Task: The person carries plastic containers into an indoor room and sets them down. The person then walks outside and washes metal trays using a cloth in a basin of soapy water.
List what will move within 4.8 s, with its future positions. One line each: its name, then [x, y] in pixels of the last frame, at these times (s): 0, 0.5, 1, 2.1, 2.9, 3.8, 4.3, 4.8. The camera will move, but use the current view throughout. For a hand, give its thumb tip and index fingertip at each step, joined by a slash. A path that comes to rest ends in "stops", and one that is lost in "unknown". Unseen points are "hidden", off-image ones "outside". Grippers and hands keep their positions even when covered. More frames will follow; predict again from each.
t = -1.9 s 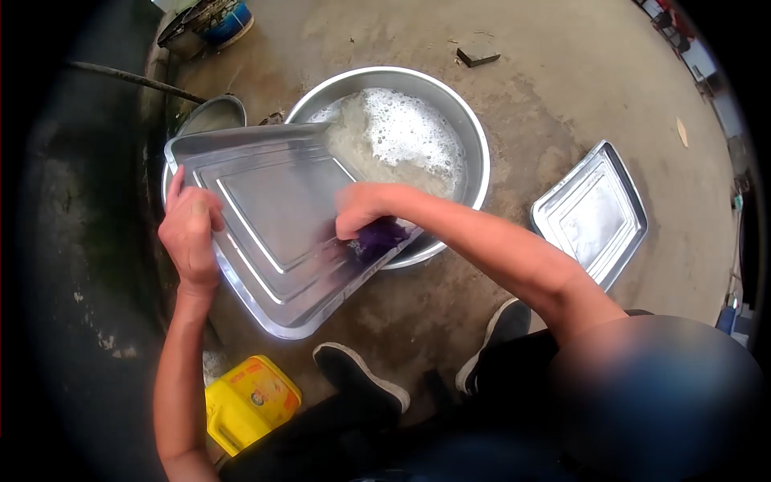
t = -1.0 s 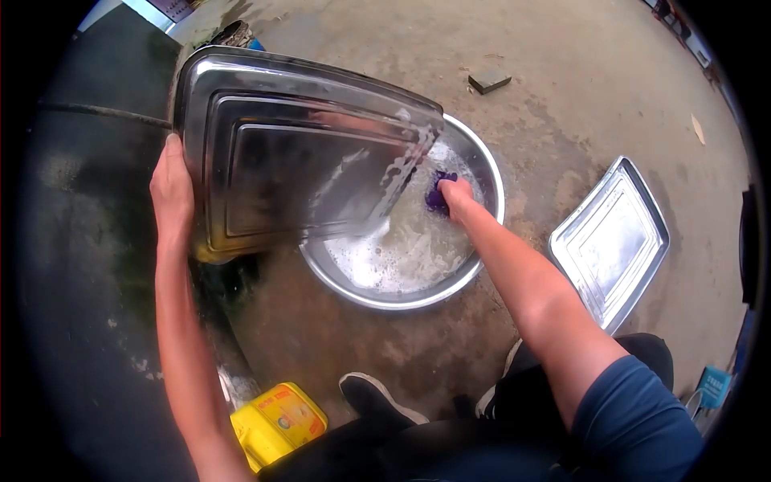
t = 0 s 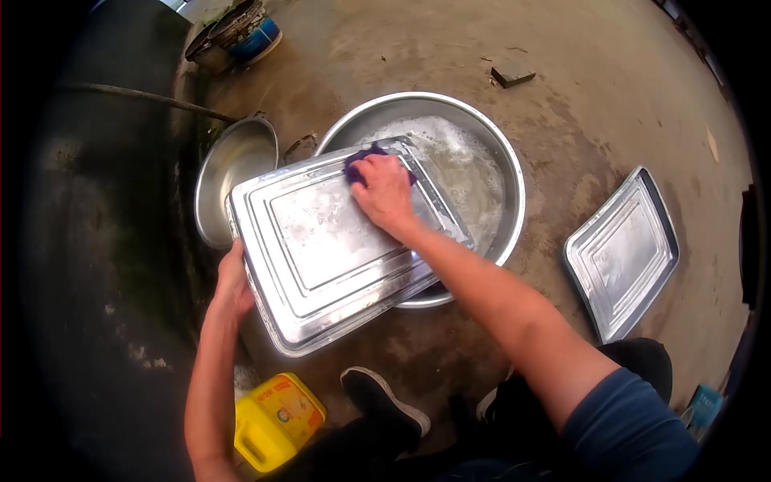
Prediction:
rectangular metal tray: [340, 236] [328, 237] [342, 229] [315, 233] [338, 234] [338, 211] [313, 216] [329, 241]
purple cloth: [373, 166] [373, 159] [229, 138] [396, 163] [237, 139] [343, 271] [434, 228] [431, 181]
left hand: [241, 238]/[265, 238] [257, 240]/[252, 225] [276, 247]/[252, 200] [215, 219]/[231, 215] [215, 177]/[258, 165] [229, 208]/[252, 208] [207, 213]/[227, 213] [240, 270]/[248, 244]
right hand: [359, 185]/[359, 168] [356, 174]/[360, 159] [217, 157]/[223, 135] [389, 168]/[396, 170] [221, 169]/[235, 157] [384, 296]/[365, 292] [444, 237]/[441, 229] [424, 169]/[425, 167]

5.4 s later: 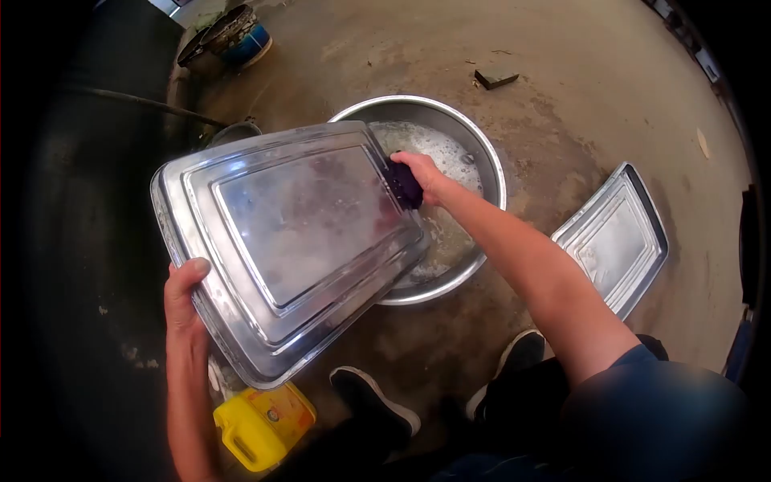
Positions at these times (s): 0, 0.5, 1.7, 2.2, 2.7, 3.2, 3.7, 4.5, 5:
rectangular metal tray: [299, 229] [179, 169] [240, 174] [237, 175] [213, 228] [224, 209] [237, 190] [222, 188] [178, 214]
purple cloth: [405, 184] [411, 254] [405, 234] stops
left hand: [203, 264]/[216, 232] [99, 225]/[113, 203] [236, 242]/[221, 231] [229, 256]/[230, 249] [175, 293]/[174, 289] [200, 270]/[206, 265] [231, 260]/[234, 255] [212, 257]/[212, 248] [180, 268]/[177, 261]
right hand: [392, 156]/[388, 168] [385, 248]/[386, 245] [316, 231]/[316, 226] [297, 231]/[303, 227] [303, 234]/[306, 233] [313, 237]/[314, 234] [313, 239]/[315, 238] [325, 241]/[325, 245] [335, 246]/[333, 249]

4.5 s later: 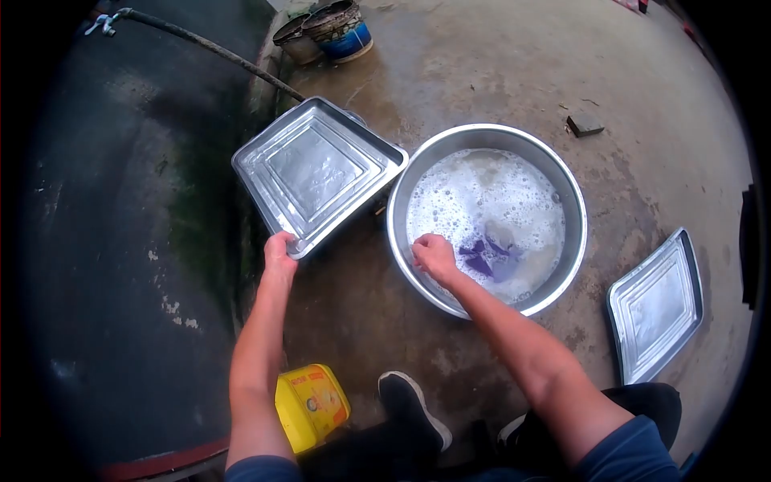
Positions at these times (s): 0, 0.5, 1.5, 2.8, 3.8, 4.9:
rectangular metal tray: [316, 171] [263, 183] [307, 153] [608, 153] [603, 157] [603, 157]
left hand: [291, 234]/[292, 226] [254, 236]/[252, 230] [273, 241]/[265, 210] [392, 217]/[393, 213] [435, 215]/[439, 212] [437, 215]/[439, 213]
right hand: [415, 247]/[412, 250] [423, 254]/[419, 256] [349, 227]/[342, 241] [625, 210]/[620, 213] [645, 378]/[648, 381] [665, 369]/[663, 367]

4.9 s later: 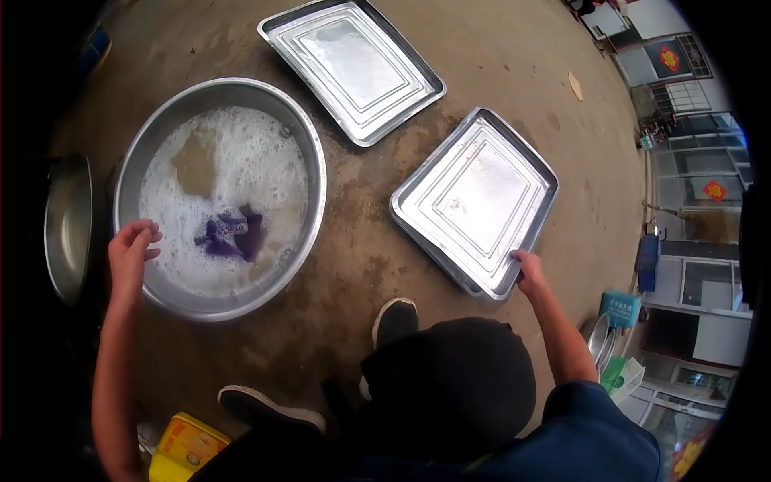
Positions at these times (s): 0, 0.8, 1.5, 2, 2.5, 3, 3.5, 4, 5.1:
rectangular metal tray: [478, 201] [209, 111] [85, 245] [100, 240] [110, 232] [120, 230] [123, 223] [132, 229] [147, 235]
purple cloth: [231, 234] [231, 234] [231, 234] [252, 219] [94, 215] [193, 158] [125, 157] [172, 147] [201, 155]
left hand: [146, 228]/[151, 223] [152, 243]/[166, 213] unknown
right hand: [515, 254]/[511, 251] [284, 178]/[280, 196] [245, 214]/[248, 199] [252, 203]/[253, 196] [94, 207]/[99, 194] [199, 162]/[205, 153] [129, 181]/[131, 171] [172, 173]/[173, 159] [205, 174]/[212, 172]

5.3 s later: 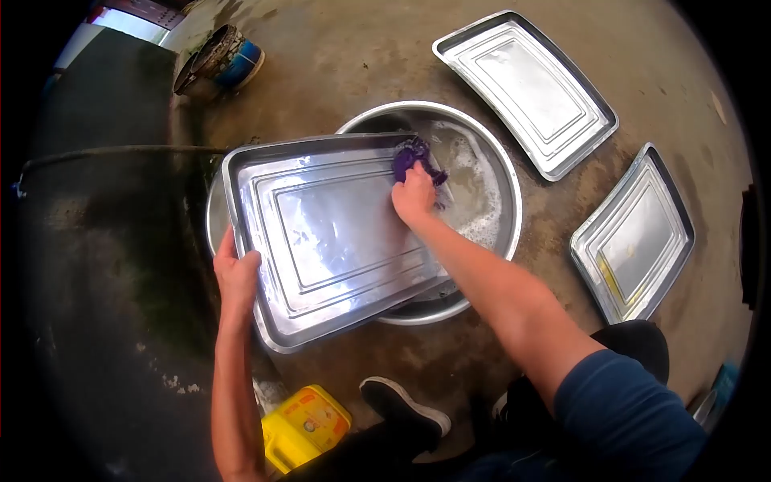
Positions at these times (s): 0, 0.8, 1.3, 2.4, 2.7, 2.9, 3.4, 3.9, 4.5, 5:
rectangular metal tray: [337, 235] [336, 233] [338, 238] [327, 223] [320, 220] [320, 220] [325, 227] stops
purple cloth: [414, 163] [398, 153] [306, 195] [372, 258] [413, 246] [362, 266] [355, 225] [362, 227] [406, 178] [353, 177]
left hand: [252, 256]/[246, 220] [251, 256]/[246, 219] [252, 260]/[248, 226] [234, 237]/[226, 199] [228, 230]/[223, 190] [231, 215]/[222, 191] [240, 219]/[234, 200] [241, 220]/[232, 198] [248, 239]/[235, 206] [239, 224]/[238, 204]
right hand: [399, 182]/[402, 180] [405, 167]/[404, 166] [314, 214]/[310, 201] [382, 273]/[386, 263] [414, 252]/[422, 249] [351, 260]/[361, 261] [356, 226]/[363, 223] [355, 232]/[364, 234] [408, 182]/[415, 171] [344, 186]/[344, 171]

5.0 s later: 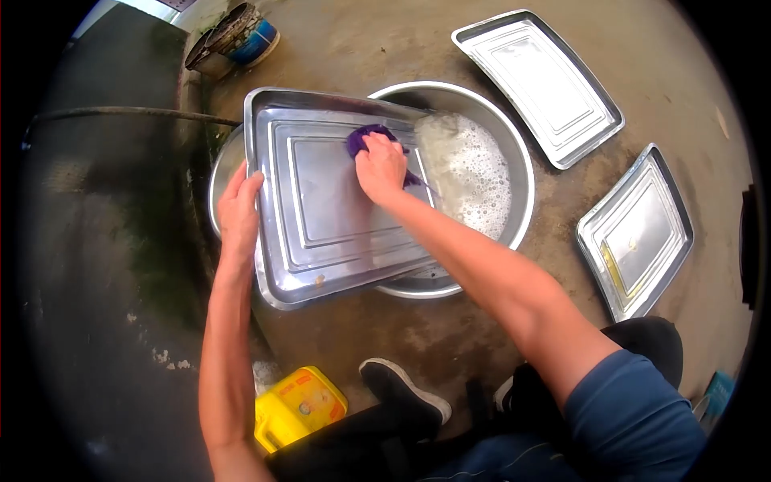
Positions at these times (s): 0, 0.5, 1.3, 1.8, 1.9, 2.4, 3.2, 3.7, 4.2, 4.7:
purple cloth: [373, 145] [296, 242] [437, 200] [279, 154] [280, 149] [370, 131] [358, 139] [411, 140] [305, 157] [395, 150]
left hand: [257, 175]/[255, 159] [254, 181]/[252, 173] [257, 176]/[258, 160] [269, 204]/[264, 165] [269, 204]/[262, 166] [267, 214]/[263, 176] stops
right hand: [363, 153]/[363, 140] [297, 275]/[284, 265] [441, 185]/[442, 190] [280, 161]/[278, 140] [274, 158]/[264, 139] [380, 139]/[371, 128] [364, 143]/[356, 135] [405, 142]/[404, 133] [271, 174]/[264, 163] [381, 162]/[377, 143]

